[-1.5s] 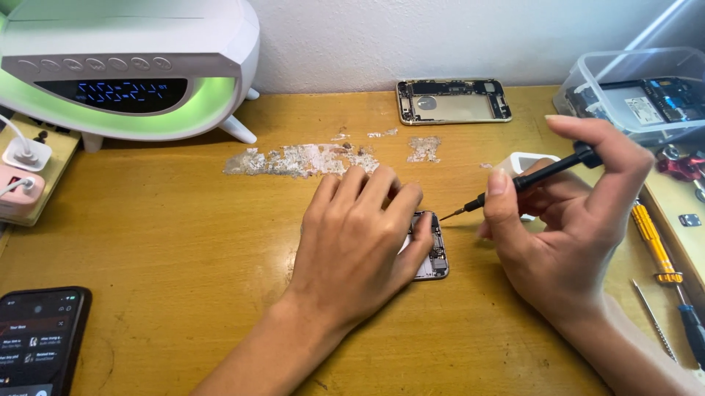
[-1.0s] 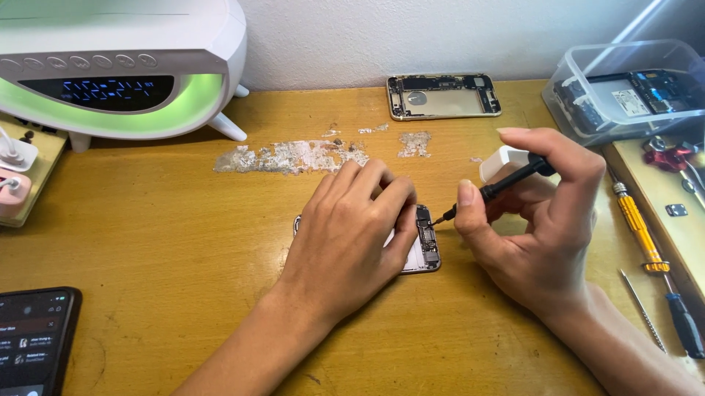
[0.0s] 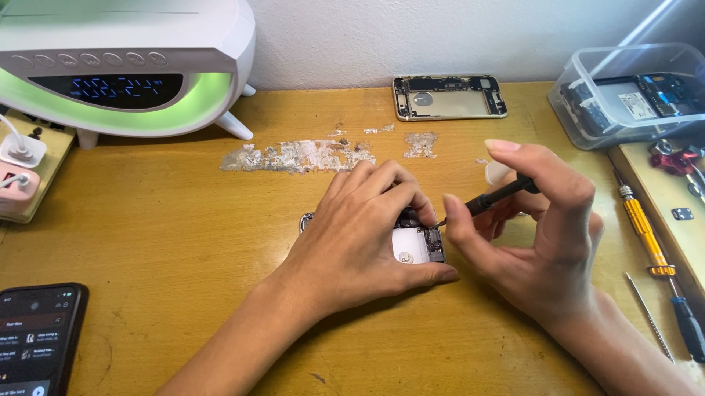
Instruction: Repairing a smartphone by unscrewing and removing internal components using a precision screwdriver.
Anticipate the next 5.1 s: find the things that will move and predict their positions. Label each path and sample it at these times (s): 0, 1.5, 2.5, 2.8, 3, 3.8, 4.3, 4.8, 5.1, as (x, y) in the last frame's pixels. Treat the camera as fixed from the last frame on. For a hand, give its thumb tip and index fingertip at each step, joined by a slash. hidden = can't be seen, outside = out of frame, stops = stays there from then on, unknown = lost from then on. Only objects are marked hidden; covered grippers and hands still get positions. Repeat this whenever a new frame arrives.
black precision screwdriver: (492, 198) (482, 215) (487, 203) (487, 204) (490, 201) (497, 200) (517, 187) (516, 184) (516, 193)
left hand: (452, 278)/(424, 224) (449, 275)/(421, 227) (453, 277)/(424, 223) (452, 277)/(425, 224) (454, 279)/(425, 223) (451, 279)/(425, 221) (440, 244)/(422, 226) (434, 236)/(424, 225) (428, 221)/(417, 219)
right hand: (449, 197)/(511, 151) (443, 208)/(496, 180) (462, 213)/(508, 163) (465, 213)/(507, 164) (453, 203)/(507, 159) (457, 202)/(523, 155) (479, 173)/(551, 138) (478, 174)/(550, 134) (480, 182)/(532, 140)

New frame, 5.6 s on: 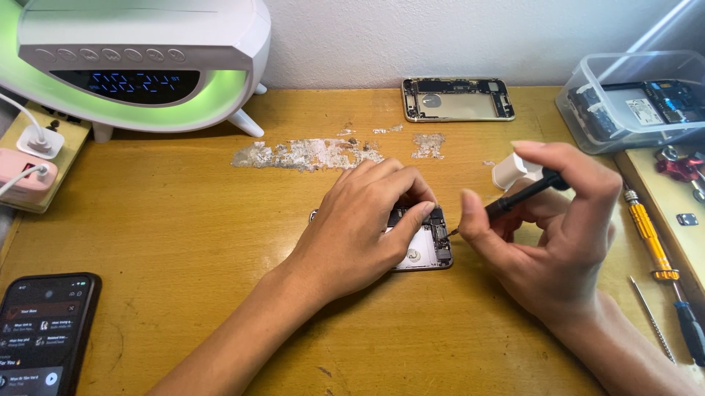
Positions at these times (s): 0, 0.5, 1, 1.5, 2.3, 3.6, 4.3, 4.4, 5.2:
black precision screwdriver: (512, 200) (497, 218) (502, 209) (499, 213) (510, 207) (524, 187) (553, 163) (552, 163) (542, 165)
left hand: (430, 210)/(421, 210) (433, 216)/(416, 215) (433, 212)/(419, 211) (435, 215)/(427, 213) (433, 217)/(421, 215) (442, 230)/(441, 219) (445, 203)/(431, 204) (446, 183)/(440, 183) (447, 167)/(443, 163)
right hand: (467, 194)/(534, 150) (457, 209)/(519, 179) (476, 209)/(516, 166) (456, 208)/(519, 172) (473, 201)/(532, 158) (489, 178)/(558, 137) (525, 146)/(598, 120) (524, 145)/(596, 118) (513, 149)/(582, 118)

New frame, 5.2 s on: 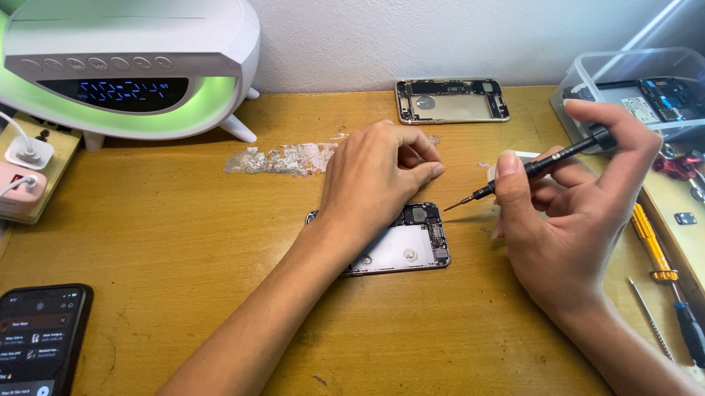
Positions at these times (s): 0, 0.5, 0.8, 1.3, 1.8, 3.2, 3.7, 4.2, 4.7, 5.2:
black precision screwdriver: (534, 169) (533, 170) (534, 169) (532, 170) (528, 171) (523, 174) (522, 191) (509, 205) (500, 218) (498, 229)
left hand: (441, 171)/(437, 166) (440, 170)/(437, 165) (447, 166)/(427, 151) (444, 169)/(417, 148) (415, 158)/(418, 145) (432, 163)/(418, 151) (423, 163)/(413, 171) (416, 201)/(395, 211) (417, 199)/(398, 207) (417, 201)/(401, 205)
right hand: (505, 153)/(574, 121) (503, 156)/(573, 122) (506, 156)/(574, 119) (502, 155)/(571, 121) (499, 158)/(563, 124) (491, 161)/(558, 127) (492, 177)/(544, 136) (482, 190)/(528, 152) (457, 202)/(519, 172) (465, 213)/(515, 197)

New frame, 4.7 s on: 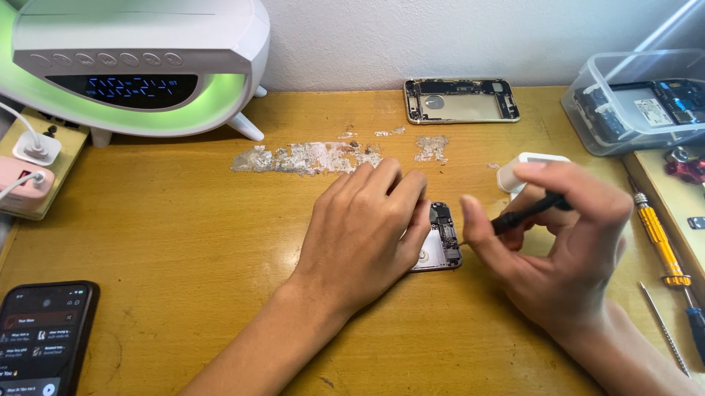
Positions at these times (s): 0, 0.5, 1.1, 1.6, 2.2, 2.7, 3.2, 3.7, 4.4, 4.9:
black precision screwdriver: (512, 219) (509, 230) (514, 223) (527, 205) (527, 194) (541, 177) (543, 175) (525, 204) (498, 242) (506, 234)
left hand: (426, 198)/(406, 206) (426, 201)/(409, 204) (423, 201)/(410, 203) (426, 201)/(410, 204) (425, 202)/(411, 206) (449, 231)/(432, 204) (447, 221)/(429, 220) (438, 215)/(419, 213) stops
right hand: (467, 202)/(532, 172) (475, 213)/(528, 197) (478, 209)/(541, 178) (501, 188)/(544, 158) (498, 174)/(539, 141) (512, 158)/(570, 130) (516, 156)/(571, 132) (499, 187)/(539, 152) (456, 225)/(517, 213) (492, 233)/(520, 195)

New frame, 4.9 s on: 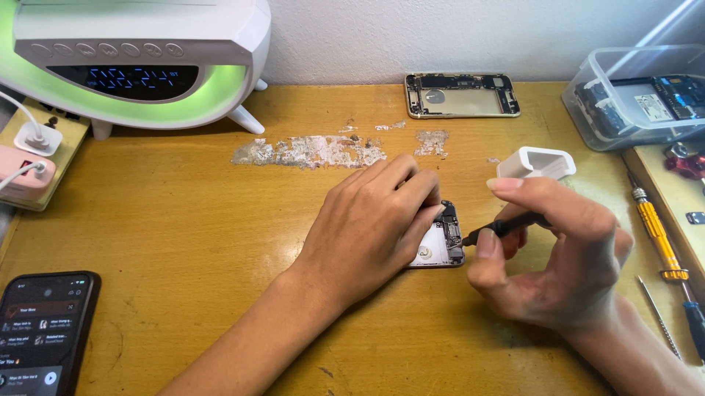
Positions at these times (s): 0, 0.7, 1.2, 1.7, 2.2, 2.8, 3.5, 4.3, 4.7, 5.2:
black precision screwdriver: (506, 227) (507, 224) (540, 178) (537, 172) (533, 175) (521, 210) (509, 236) (507, 243) (511, 230) (539, 199)
right hand: (492, 226)/(520, 188) (480, 224)/(527, 182) (510, 165)/(577, 123) (503, 162)/(579, 125) (500, 166)/(568, 127) (499, 196)/(538, 157) (468, 218)/(529, 197) (481, 216)/(522, 211) (492, 216)/(533, 186) (514, 179)/(554, 143)

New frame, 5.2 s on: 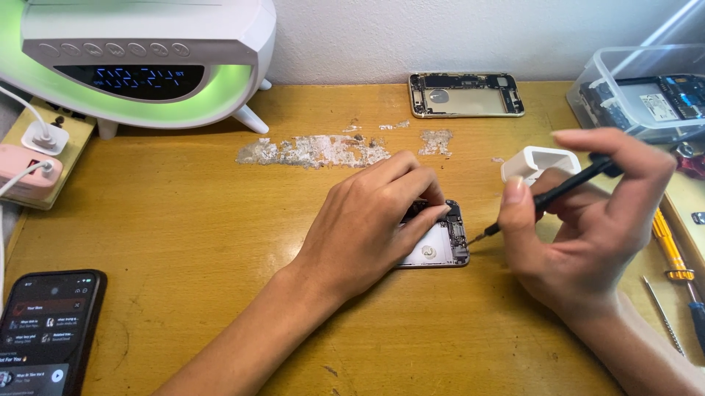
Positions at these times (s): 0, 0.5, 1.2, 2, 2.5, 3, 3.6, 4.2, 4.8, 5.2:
black precision screwdriver: (545, 199) (528, 212) (523, 220) (518, 238) (540, 201) (540, 189) (538, 190) (558, 162) stops
left hand: (443, 209)/(428, 205) (443, 210)/(432, 209) (441, 210)/(431, 210) (440, 210)/(431, 210) (442, 212)/(432, 210) (445, 213)/(441, 209) (445, 215)/(440, 213) (432, 171)/(433, 169) (440, 168)/(436, 166) (450, 162)/(443, 160)
right hand: (519, 180)/(561, 143) (497, 192)/(542, 158) (491, 199)/(545, 162) (497, 219)/(530, 190) (505, 184)/(574, 152) (502, 175)/(581, 142) (492, 179)/(578, 149) (524, 143)/(601, 122) (521, 140)/(599, 117) (521, 138)/(596, 114)

